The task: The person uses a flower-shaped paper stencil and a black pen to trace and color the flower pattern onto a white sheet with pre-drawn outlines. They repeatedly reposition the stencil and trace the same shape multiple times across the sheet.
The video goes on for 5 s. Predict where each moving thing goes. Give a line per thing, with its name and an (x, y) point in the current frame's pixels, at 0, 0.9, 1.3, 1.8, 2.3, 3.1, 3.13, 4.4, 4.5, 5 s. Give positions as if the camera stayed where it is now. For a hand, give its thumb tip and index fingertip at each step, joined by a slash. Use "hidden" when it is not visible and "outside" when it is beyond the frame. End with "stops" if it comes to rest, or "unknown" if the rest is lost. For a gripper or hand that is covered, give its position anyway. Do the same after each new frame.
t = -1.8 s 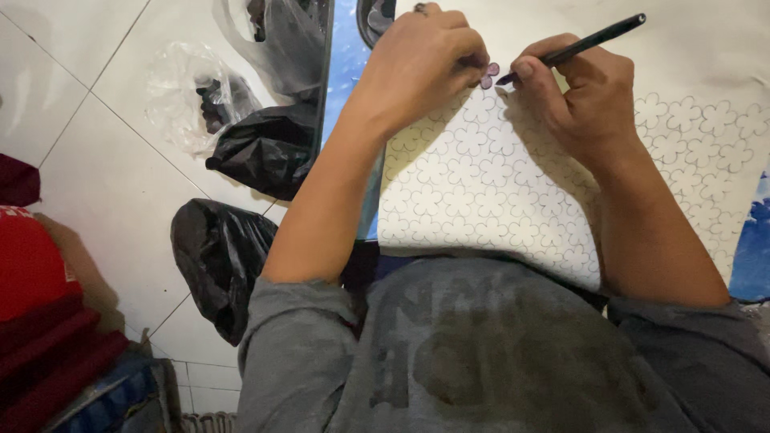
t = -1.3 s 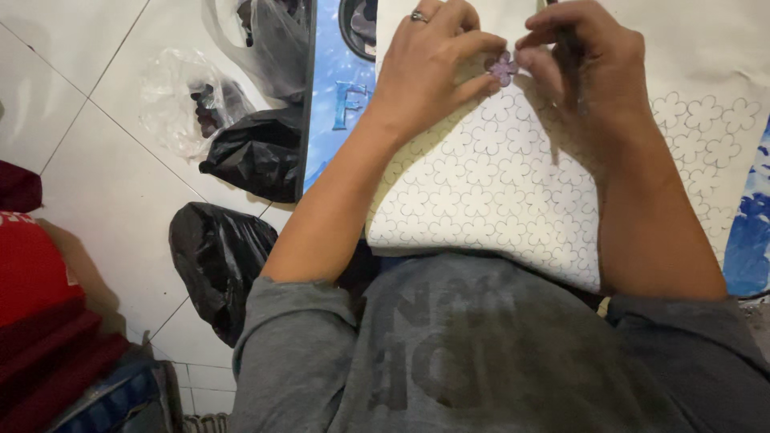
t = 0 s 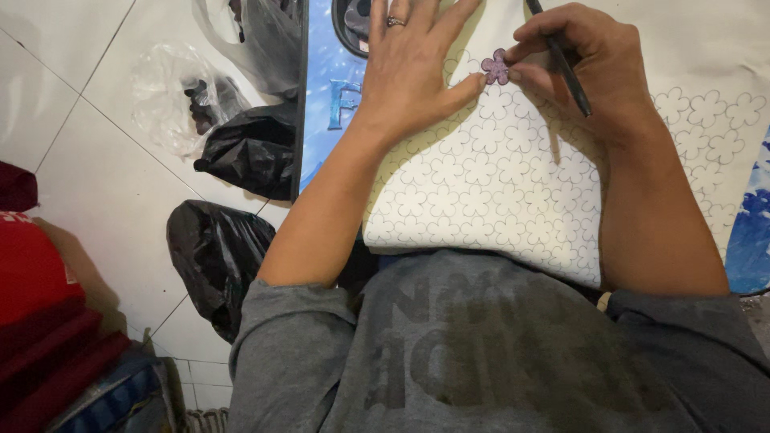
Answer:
black pen: (561, 58) (589, 41) (546, 43) (553, 36) (563, 25) (563, 34) (563, 33) (554, 47) (554, 46) (553, 53)
left hand: (477, 81)/outside (509, 127)/(494, 77) (510, 136)/(480, 125) (518, 135)/(496, 75) (519, 133)/(493, 83) (513, 122)/(497, 66) (512, 122)/(497, 67) (488, 76)/(490, 68) stops
right hand: (515, 72)/(526, 39) (530, 44)/(523, 35) (502, 62)/(511, 60) (509, 51)/(517, 49) (515, 38)/(520, 40) (521, 41)/(529, 44) (521, 43)/(529, 45) (512, 62)/(523, 65) (511, 64)/(522, 64) (508, 66)/(514, 64)

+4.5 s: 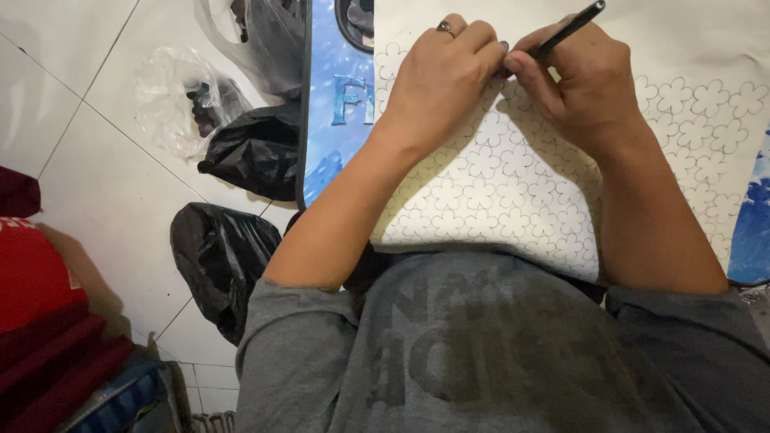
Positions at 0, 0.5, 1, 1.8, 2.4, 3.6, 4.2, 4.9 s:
black pen: (555, 40) (554, 46) (560, 37) (613, 42) (593, 53) (594, 56) (587, 39) (578, 45)
purple flower-shaped paper stencil: (503, 59) (500, 59) (502, 60) (535, 57) (527, 61) (525, 63) (529, 56) (520, 64)
left hand: (492, 69)/(493, 59) (492, 68)/(492, 58) (497, 68)/(496, 56) (523, 77)/(523, 46) (508, 73)/outside (512, 75)/(503, 2) (518, 88)/(523, 62) (522, 123)/(519, 68)
right hand: (512, 58)/(523, 58) (509, 61)/(515, 58) (517, 52)/(527, 52) (549, 51)/(559, 23) (542, 58)/(547, 28) (538, 65)/(544, 30) (531, 63)/(540, 28) (541, 59)/(539, 28)

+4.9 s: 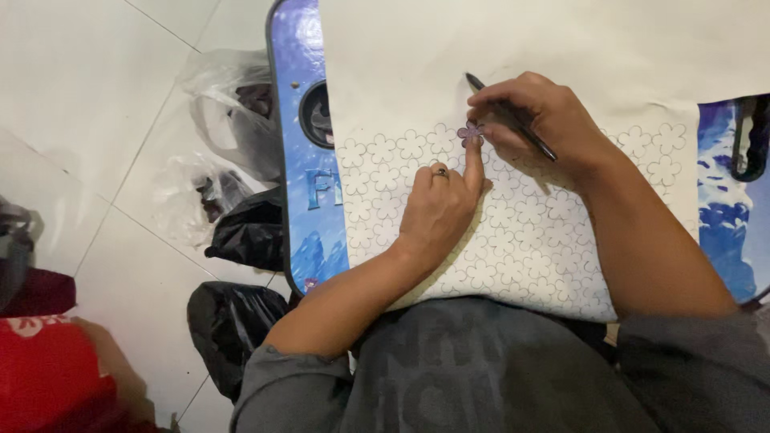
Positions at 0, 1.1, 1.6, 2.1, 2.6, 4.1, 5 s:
black pen: (511, 117) (527, 131) (530, 121) (528, 116) (534, 110) (541, 118) (537, 128)
left hand: (485, 181)/(470, 138) (470, 190)/(479, 152) (468, 187)/(478, 150) (466, 185)/(478, 145) (492, 176)/(479, 137) (490, 178)/(473, 140) (473, 148)/(470, 137)
right hand: (483, 131)/(476, 107) (483, 133)/(488, 137) (488, 121)/(491, 128) (489, 115)/(487, 123) (496, 109)/(496, 116) (502, 119)/(508, 124) (494, 132)/(501, 136)

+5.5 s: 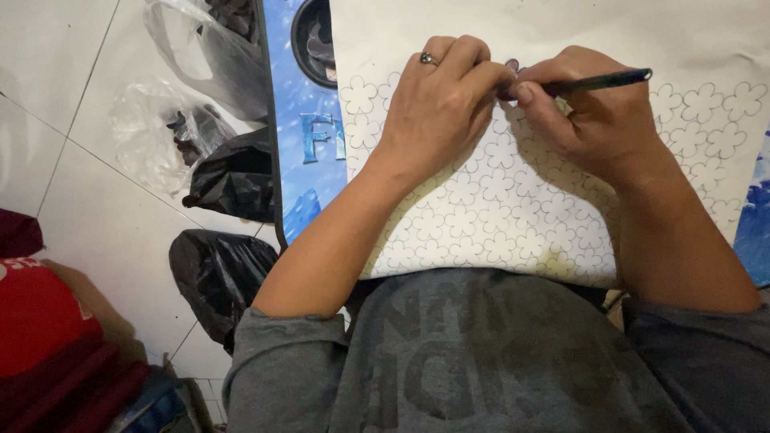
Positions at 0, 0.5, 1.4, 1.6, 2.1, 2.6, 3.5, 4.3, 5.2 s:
black pen: (577, 85) (587, 76) (620, 52) (627, 53) (620, 56) (625, 61) (623, 43) (606, 46) (614, 39)
purple flower-shaped paper stencil: (511, 76) (514, 77) (546, 68) (549, 71) (547, 74) stops
left hand: (500, 88)/(504, 77) (502, 89)/(504, 77) (531, 86)/(532, 62) (532, 94)/(533, 68) (528, 92)/(531, 65) (531, 90)/(532, 67) (527, 123)/(529, 102) (519, 122)/(536, 85) (550, 124)/(537, 82)
right hand: (520, 87)/(527, 86) (526, 75)/(537, 77) (569, 69)/(580, 35) (569, 66)/(580, 38) (556, 80)/(573, 45) (561, 78)/(572, 35) (567, 67)/(566, 65) (557, 63)/(561, 61) (567, 50)/(572, 53)

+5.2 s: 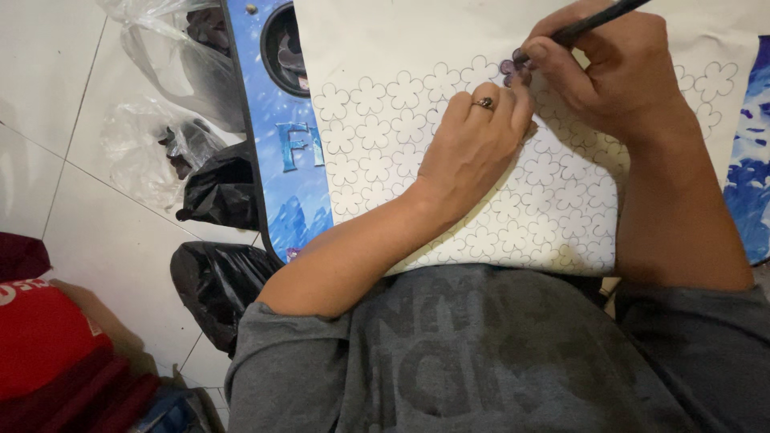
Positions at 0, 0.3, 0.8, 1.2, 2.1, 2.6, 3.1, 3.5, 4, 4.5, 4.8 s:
black pen: (580, 28) (587, 24) (572, 45) (589, 27) (581, 35) (573, 41) (573, 47) (573, 53) (575, 51) (670, 22) (649, 44)
purple flower-shaped paper stencil: (516, 67) (518, 66) (518, 63) (521, 63) (520, 63) (522, 64) (519, 64) (519, 65) (518, 66) (520, 68) (553, 65)
left hand: (527, 116)/(510, 76) (529, 116)/(512, 75) (529, 116)/(514, 77) (525, 116)/(510, 77) (528, 118)/(512, 73) (506, 81)/(507, 68) (510, 80)/(506, 70) (505, 80)/(506, 69) (508, 80)/(508, 69) (510, 84)/(513, 57) (543, 79)/(543, 56)
right hand: (535, 42)/(541, 45) (540, 38)/(539, 39) (532, 55)/(545, 54) (548, 44)/(558, 47) (541, 60)/(549, 55) (530, 68)/(547, 63) (525, 72)/(540, 65) (519, 77)/(533, 67) (523, 76)/(535, 65) (564, 38)/(567, 34) (583, 27)/(579, 22)

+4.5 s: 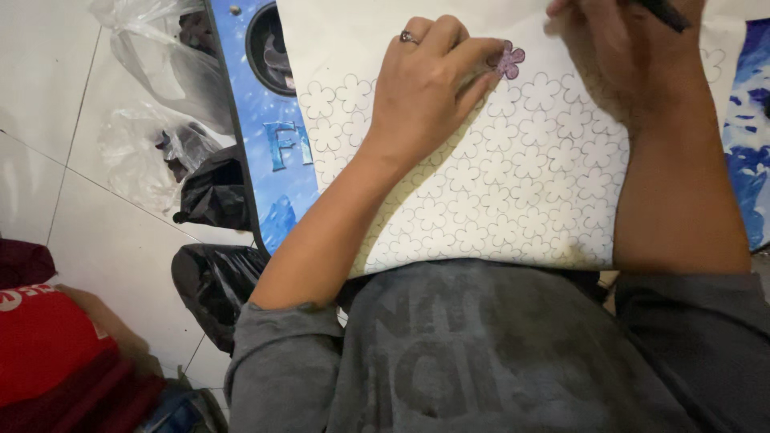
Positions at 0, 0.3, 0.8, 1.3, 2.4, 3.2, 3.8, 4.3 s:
black pen: (656, 8) (636, 31) (608, 46) (607, 48) (570, 28) (568, 21) (574, 16) (588, 16)
purple flower-shaped paper stencil: (507, 60) (540, 56) (539, 53) (539, 54) (535, 61) (536, 59) (538, 55) (539, 50)
left hand: (498, 77)/(499, 49) (531, 71)/(530, 48) (529, 70)/(523, 38) (526, 69)/(523, 42) (548, 114)/(520, 92) (552, 114)/(526, 77) (551, 110)/(536, 55) (549, 105)/(534, 55)
right hand: (550, 28)/(553, 24) (568, 16)/(565, 12) (553, 48)/(561, 18) (552, 43)/(560, 16) (533, 53)/(544, 52) (550, 35)/(551, 40) (570, 25)/(567, 30) (567, 31)/(574, 27)

